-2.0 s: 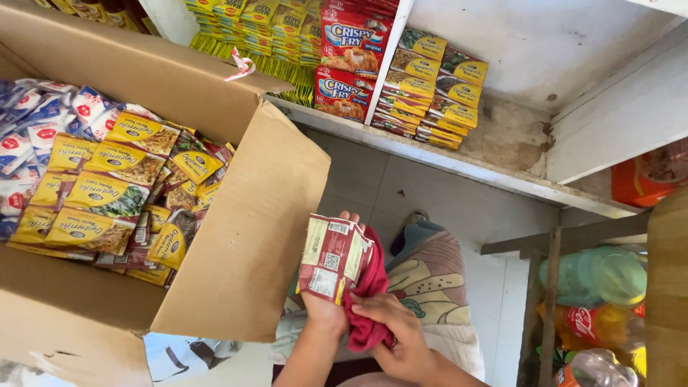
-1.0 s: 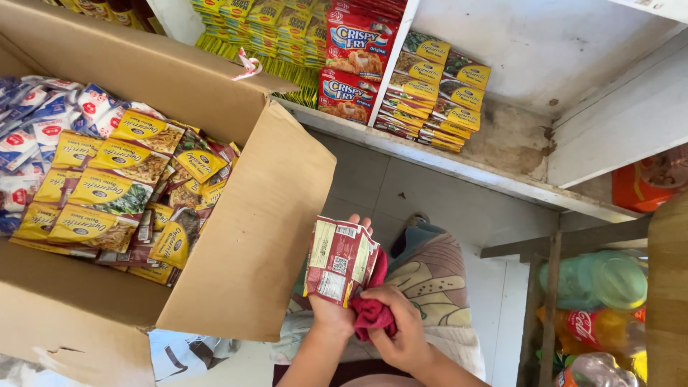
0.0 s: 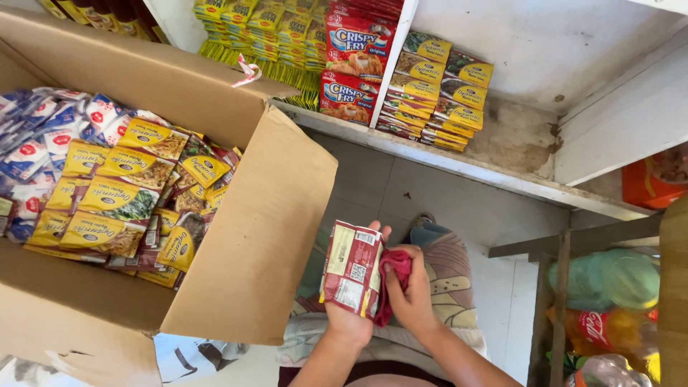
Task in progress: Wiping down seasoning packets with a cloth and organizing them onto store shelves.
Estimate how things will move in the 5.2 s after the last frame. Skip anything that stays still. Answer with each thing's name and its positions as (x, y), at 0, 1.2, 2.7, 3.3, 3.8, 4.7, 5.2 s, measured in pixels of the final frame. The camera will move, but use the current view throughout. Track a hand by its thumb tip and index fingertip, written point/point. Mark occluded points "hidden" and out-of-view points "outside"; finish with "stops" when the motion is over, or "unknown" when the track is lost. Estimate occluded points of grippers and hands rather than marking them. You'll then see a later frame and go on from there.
red cloth: (393, 273) (402, 288) (400, 297) (416, 269) (427, 278) (396, 303) (390, 289)
strip of yellow and maroon sauce packets: (353, 269) (364, 268) (363, 269) (367, 271) (374, 277) (364, 291) (357, 288)
left hand: (337, 252)/(358, 224) (346, 251)/(373, 227) (340, 258)/(370, 228) (349, 246)/(387, 229) (358, 247)/(406, 234) (375, 252)/(413, 237) (373, 254)/(402, 235)
right hand: (387, 270)/(392, 252) (400, 280)/(402, 267) (401, 292)/(404, 277) (419, 256)/(421, 247) (431, 257)/(427, 255) (399, 300)/(405, 279) (385, 292)/(393, 277)

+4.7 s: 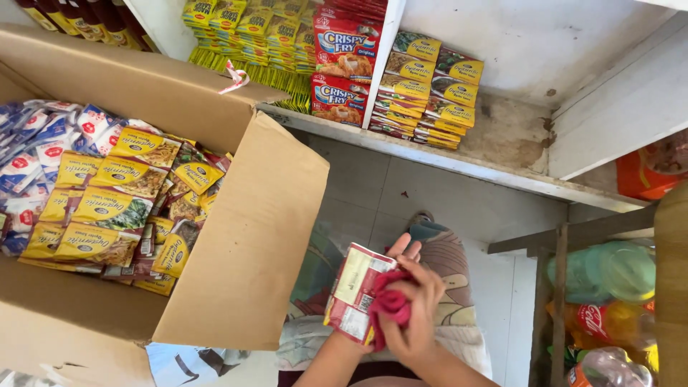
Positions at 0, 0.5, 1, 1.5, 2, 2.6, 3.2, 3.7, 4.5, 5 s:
red cloth: (390, 304) (384, 290) (400, 267) (394, 265) (391, 269) (379, 279) (382, 275) (369, 303) (389, 249) (394, 263)
strip of yellow and maroon sauce packets: (359, 292) (352, 290) (358, 292) (353, 287) (350, 285) (343, 283) (344, 285) (351, 277) (353, 272) (350, 279)
left hand: (370, 253)/(408, 237) (366, 255)/(397, 235) (370, 258)/(396, 234) (357, 252)/(387, 232) (354, 251)/(380, 230) (354, 252)/(378, 233) (352, 254)/(380, 235) (360, 245)/(383, 233) (360, 257)/(379, 244) (354, 244)/(380, 227)
right hand: (394, 301)/(399, 281) (380, 293)/(388, 278) (396, 266)/(404, 251) (390, 273)/(395, 256) (385, 274)/(390, 259) (374, 269)/(381, 257) (375, 268)/(382, 258) (367, 303)/(374, 288) (381, 255)/(387, 245) (387, 264)/(393, 253)

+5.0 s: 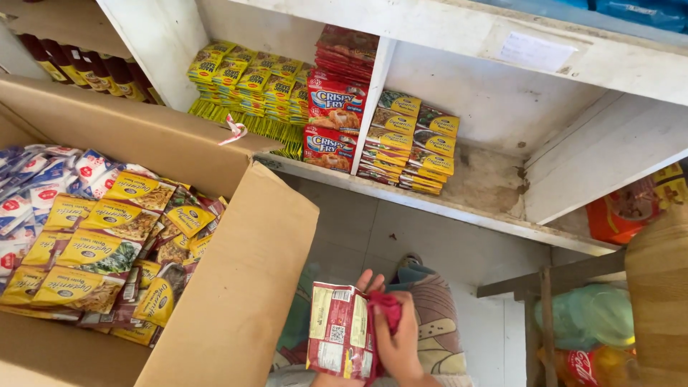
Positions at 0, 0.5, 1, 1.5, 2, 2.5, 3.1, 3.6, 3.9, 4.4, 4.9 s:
red cloth: (385, 312) (392, 320) (375, 324) (373, 340) (368, 347) (374, 331) (389, 316) (381, 328) (394, 308) (392, 305) (415, 312)
strip of yellow and maroon sauce packets: (341, 330) (351, 347) (338, 350) (340, 342) (339, 339) (339, 344) (348, 349) (343, 341) (346, 345) (347, 347) (367, 352)
left hand: (344, 293)/(369, 274) (366, 309)/(379, 294) (349, 318)/(367, 307) (349, 320)/(363, 295) (347, 314)/(369, 293) (349, 318)/(364, 296) (346, 317)/(372, 299) (341, 308)/(373, 291) (337, 309)/(373, 291) (334, 321)/(361, 314) (343, 309)/(385, 291)
right hand: (377, 313)/(383, 301) (382, 332)/(392, 312) (372, 314)/(379, 304) (367, 342)/(374, 324) (360, 351)/(367, 336) (371, 319)/(374, 309) (388, 298)/(388, 299) (382, 313)/(386, 307) (386, 301)/(393, 295) (389, 289)/(394, 283) (413, 294)/(404, 297)

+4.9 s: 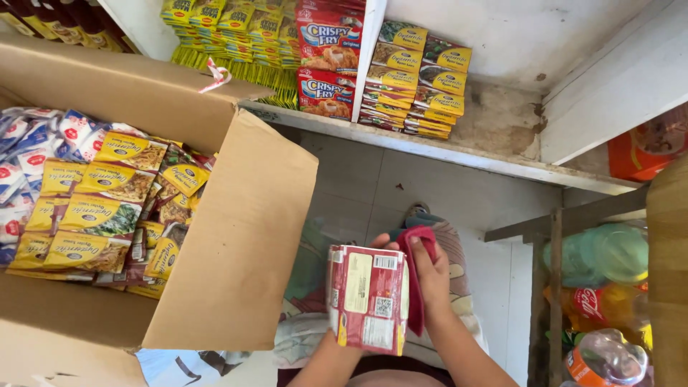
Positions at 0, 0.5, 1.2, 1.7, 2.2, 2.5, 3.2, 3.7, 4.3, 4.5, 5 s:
red cloth: (416, 258) (421, 251) (362, 275) (402, 244) (420, 262) (385, 282) (397, 266) (415, 258) (402, 281) (388, 288) (407, 302)
strip of yellow and maroon sauce packets: (368, 298) (366, 283) (349, 279) (360, 280) (363, 286) (358, 283) (356, 288) (363, 289) (353, 285) (353, 291) (362, 285)
left hand: (343, 258)/(385, 239) (363, 251)/(391, 229) (352, 258)/(372, 239) (340, 247)/(371, 225) (341, 245)/(386, 233) (353, 242)/(386, 223) (337, 242)/(372, 220) (347, 249)/(375, 232) (346, 248)/(383, 229) (343, 245)/(379, 224) (341, 249)/(371, 228)
right hand: (414, 240)/(406, 244) (411, 250)/(417, 246) (356, 276)/(365, 262) (393, 262)/(400, 253) (417, 258)/(416, 250) (383, 286)/(390, 268) (385, 281)/(396, 271) (405, 265)/(411, 252) (370, 318)/(374, 292) (379, 299)/(386, 277) (373, 349)/(371, 323)

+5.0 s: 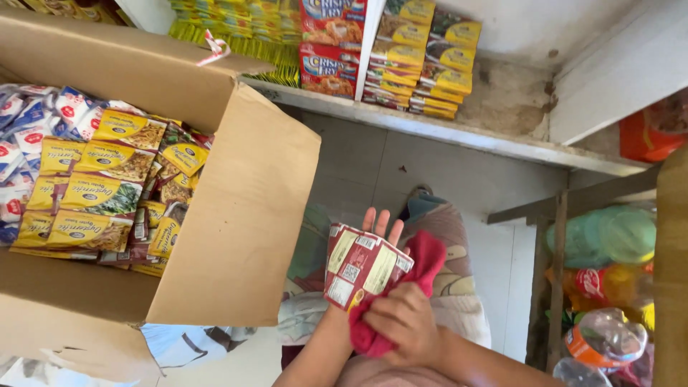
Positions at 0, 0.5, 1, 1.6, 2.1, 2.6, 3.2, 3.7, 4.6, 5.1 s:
red cloth: (409, 285) (443, 232) (231, 89) (235, 132) stops
strip of yellow and maroon sauce packets: (363, 269) (363, 274) (367, 262) (383, 236) (394, 220) (363, 214) (391, 239) (376, 261) (387, 263) (382, 265)
left hand: (343, 233)/(372, 212) (358, 237)/(364, 241) (356, 242)/(377, 242) unknown
right hand: (375, 331)/(373, 305) (436, 220)/(440, 211) (172, 74)/(175, 5) (348, 194)/(335, 185) (412, 199)/(400, 195) (442, 211)/(452, 199) (433, 221)/(435, 202) (403, 265)/(391, 251) (405, 272)/(382, 255) (405, 269)/(383, 257)

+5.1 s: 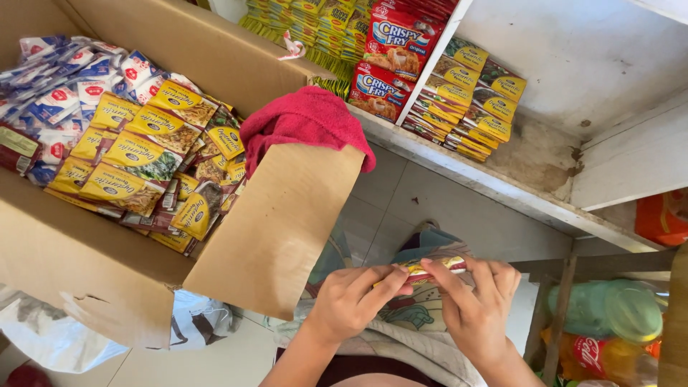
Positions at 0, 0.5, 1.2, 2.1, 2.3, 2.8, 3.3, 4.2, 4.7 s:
strip of yellow and maroon sauce packets: (426, 270) (419, 280) (422, 286) (452, 303) (477, 303) (436, 296) (419, 274) (440, 283) (439, 280)
left hand: (410, 284)/(403, 266) (412, 292)/(401, 273) (410, 293)/(410, 281) (397, 290)/(424, 261) (400, 297)/(432, 266) (370, 253)/(386, 232) (391, 280)/(414, 280) (420, 303)/(434, 267) (415, 284)/(419, 273)
right hand: (441, 281)/(426, 263) (434, 281)/(428, 269) (437, 285)/(436, 274) (512, 323)/(517, 315) (555, 318)/(549, 318) (506, 368)/(507, 350) (466, 318)/(479, 295) (477, 281)/(481, 271) (460, 286)/(468, 265)

